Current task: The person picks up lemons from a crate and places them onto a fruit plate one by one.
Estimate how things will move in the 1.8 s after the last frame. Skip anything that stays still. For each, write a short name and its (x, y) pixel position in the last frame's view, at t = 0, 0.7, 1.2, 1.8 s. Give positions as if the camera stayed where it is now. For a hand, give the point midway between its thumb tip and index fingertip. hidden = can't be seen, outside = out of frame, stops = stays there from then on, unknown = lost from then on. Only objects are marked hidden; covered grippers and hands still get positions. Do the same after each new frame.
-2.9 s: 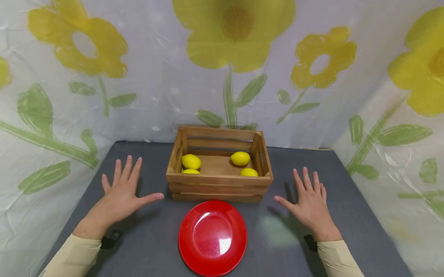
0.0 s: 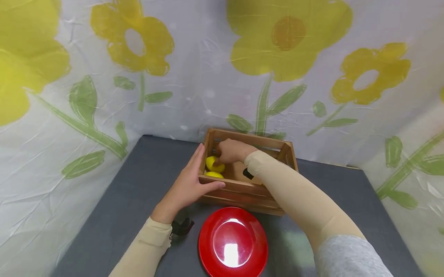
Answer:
yellow lemon: (214, 164) (215, 164) (227, 156) (246, 169)
right hand: (213, 163) (210, 166) (222, 158) (240, 172)

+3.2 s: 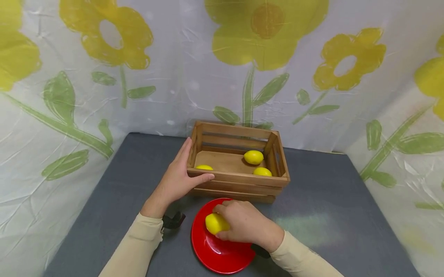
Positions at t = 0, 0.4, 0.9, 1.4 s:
right hand: (212, 225) (211, 223) (216, 186) (210, 153)

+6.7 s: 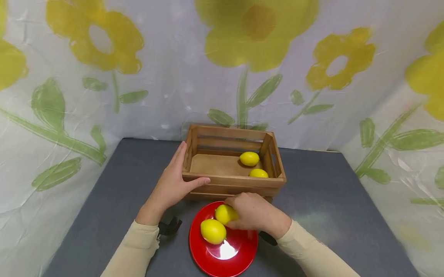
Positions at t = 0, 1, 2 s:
right hand: (222, 216) (237, 174) (242, 163)

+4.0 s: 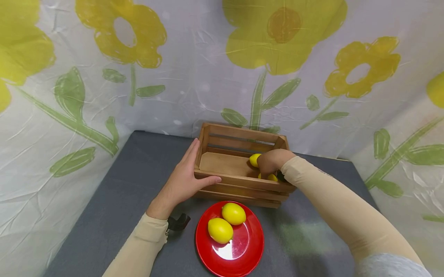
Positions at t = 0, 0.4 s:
right hand: (260, 178) (256, 168)

